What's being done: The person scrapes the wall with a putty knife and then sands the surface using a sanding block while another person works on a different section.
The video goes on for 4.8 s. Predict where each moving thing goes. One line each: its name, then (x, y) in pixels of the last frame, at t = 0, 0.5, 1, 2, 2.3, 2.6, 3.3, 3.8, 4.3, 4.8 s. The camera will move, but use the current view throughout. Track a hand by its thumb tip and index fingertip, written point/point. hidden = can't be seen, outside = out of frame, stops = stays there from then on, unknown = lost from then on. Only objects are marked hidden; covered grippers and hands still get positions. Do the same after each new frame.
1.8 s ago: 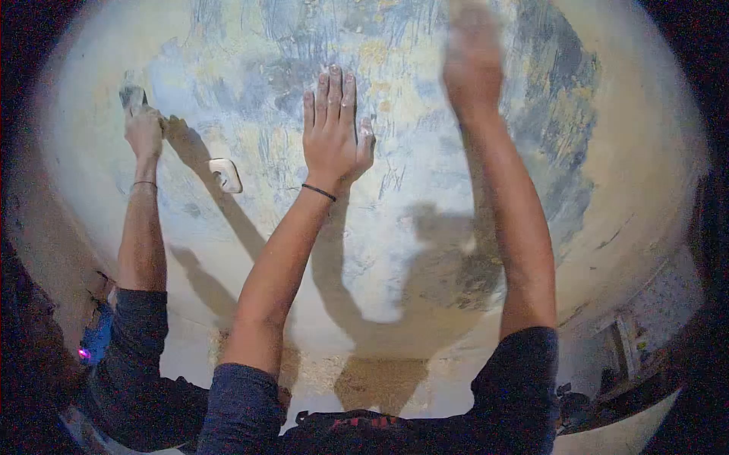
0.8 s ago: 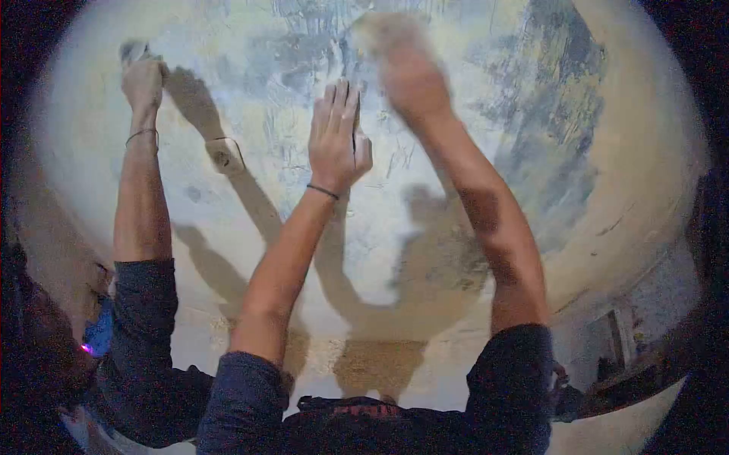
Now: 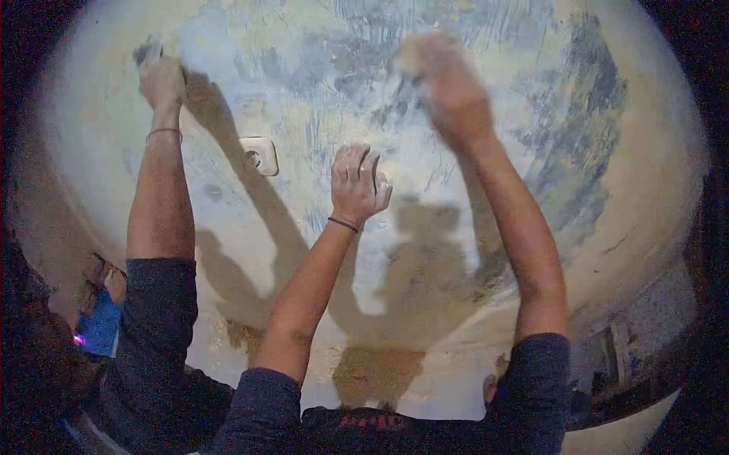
pale yellow sanding block: (419, 55) (441, 190) (505, 146) (540, 160) (537, 146) (539, 131) (498, 188) (465, 204) (531, 153) (452, 234)
left hand: (377, 174)/(374, 149) (384, 174)/(379, 139) (379, 169)/(377, 136) (382, 170)/(378, 138) (409, 163)/(413, 131) (413, 154)/(418, 123) (416, 153)/(418, 122) (418, 155)/(421, 123) (439, 181)/(441, 146) (440, 176)/(441, 141)
right hand: (430, 82)/(419, 48) (454, 203)/(451, 180) (489, 167)/(501, 145) (519, 183)/(535, 161) (518, 161)/(546, 143) (512, 143)/(528, 119) (477, 206)/(477, 188) (470, 213)/(459, 197) (491, 180)/(489, 157) (458, 245)/(446, 233)

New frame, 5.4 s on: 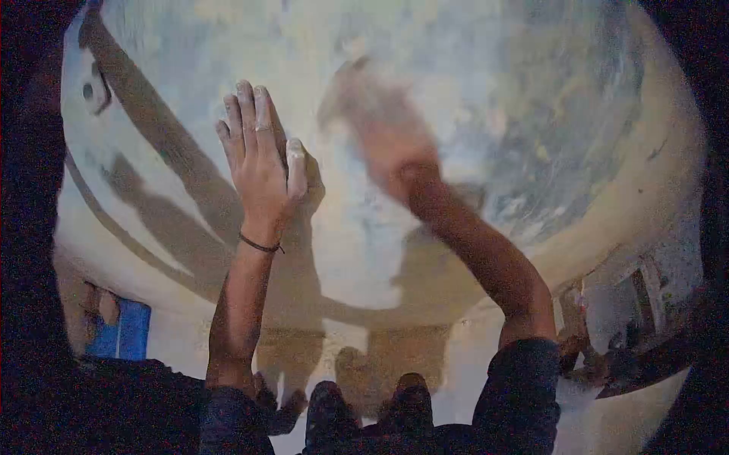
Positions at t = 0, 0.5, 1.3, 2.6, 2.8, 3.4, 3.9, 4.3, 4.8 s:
pale yellow sanding block: (353, 93) (394, 237) (468, 161) (400, 259) (537, 233) (445, 230) (527, 211) (428, 176) (342, 229)
left hand: (290, 139)/(259, 89) (318, 232)/(292, 215) (313, 229)/(290, 203) (317, 250)/(294, 228) (315, 246)/(292, 224) (319, 248)/(296, 226) (333, 258)/(313, 237) (331, 248)/(309, 223) (325, 255)/(303, 231)
right hand: (372, 134)/(357, 97) (404, 248)/(388, 235) (457, 182)/(452, 159) (430, 261)/(426, 249) (514, 241)/(529, 225) (423, 247)/(429, 229) (497, 211)/(518, 191) (387, 195)/(387, 159) (350, 248)/(325, 234)

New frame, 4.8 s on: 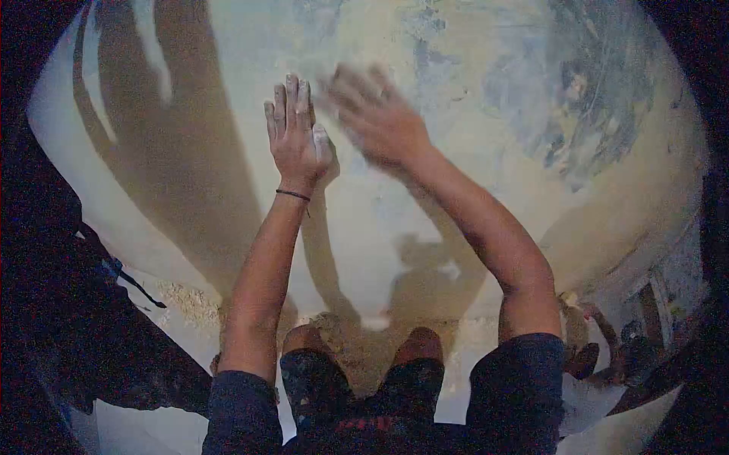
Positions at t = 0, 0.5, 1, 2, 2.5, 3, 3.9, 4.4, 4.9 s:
pale yellow sanding block: (345, 93) (382, 103) (502, 50) (474, 151) (615, 154) (641, 111) (543, 241) (636, 233) (533, 268)
left hand: (320, 128)/(302, 82) (309, 154)/(298, 112) (309, 157)/(295, 113) unknown
right hand: (350, 123)/(325, 95) (385, 131)/(366, 107) (470, 70)/(482, 42) (468, 179)/(465, 149) (594, 175)/(600, 151) (633, 107)/(646, 96) (537, 258)/(535, 239) (627, 231)/(646, 222) (521, 276)/(531, 258)

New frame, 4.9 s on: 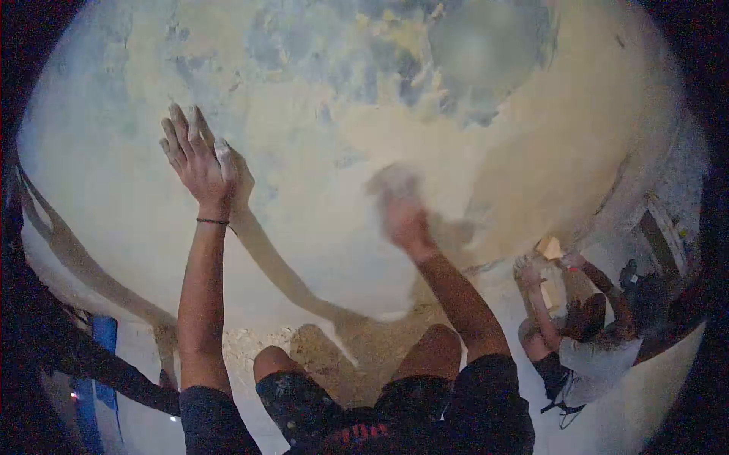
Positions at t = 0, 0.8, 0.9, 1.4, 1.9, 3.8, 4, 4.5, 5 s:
pale yellow sanding block: (394, 185) (432, 208) (474, 184) (331, 110) (369, 2) (337, 218) (346, 244) (322, 260) (387, 201)
left hand: (221, 139)/(194, 105) (229, 138)/(198, 104) (232, 139)/(200, 103) (226, 137)/(199, 99) (226, 138)/(201, 100) (257, 216)/(237, 188) (289, 256)/(289, 236) (330, 270)/(328, 256) (386, 213)/(393, 181)
right hand: (385, 198)/(382, 175) (418, 217)/(422, 195) (446, 191)/(471, 172) (323, 125)/(312, 88) (347, 29)/outside (342, 231)/(332, 210) (354, 262)/(345, 251) (382, 261)/(375, 253) (399, 263)/(391, 263)

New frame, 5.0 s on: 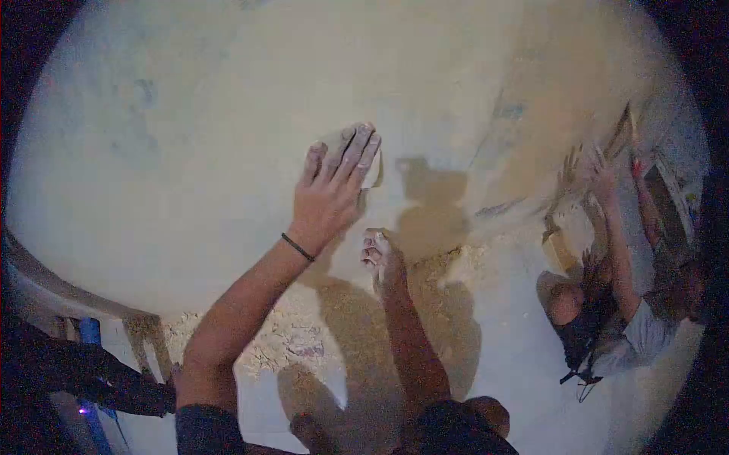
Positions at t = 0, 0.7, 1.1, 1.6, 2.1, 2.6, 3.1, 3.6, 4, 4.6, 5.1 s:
pale yellow sanding block: (353, 156) (399, 159) (418, 129) (114, 176) (72, 156) (79, 112) (35, 187) (107, 180) (135, 205) (143, 175) (57, 97)
left hand: (352, 173)/(359, 128) (378, 183)/(417, 153) (384, 165)/(421, 124) (141, 176)/(107, 152) (127, 142)/(97, 121) (121, 124)/(95, 99) (53, 169)/(38, 165) (135, 192)/(107, 170) (170, 208)/(136, 189) (170, 185)/(140, 153) (73, 110)/(57, 80)
right hand: (379, 234)/(369, 233) (439, 168)/(467, 142) (422, 152)/(453, 124) (387, 161)/(419, 115) (279, 118)/(263, 56) (283, 116)/(266, 52) (285, 124)/(253, 61) (300, 138)/(281, 76) (320, 154)/(301, 101) (313, 170)/(320, 126) (244, 73)/(218, 13)

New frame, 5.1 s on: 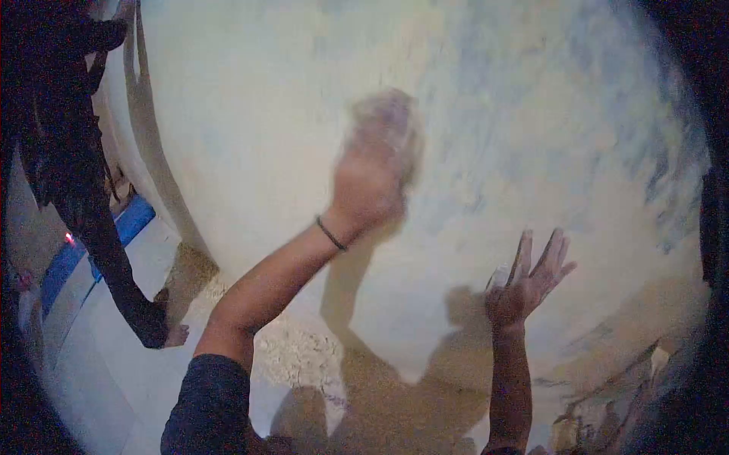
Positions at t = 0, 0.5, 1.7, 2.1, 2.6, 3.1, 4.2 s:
pale yellow sanding block: (385, 118) (289, 12) outside outside outside outside (321, 8)
left hand: (392, 152)/(399, 107) (346, 38)/outside outside outside outside outside (345, 48)/outside
right hand: (513, 264)/(533, 227) (552, 109)/(565, 31) (429, 39)/outside (420, 49)/outside (440, 56)/outside (436, 65)/outside (529, 121)/(568, 65)

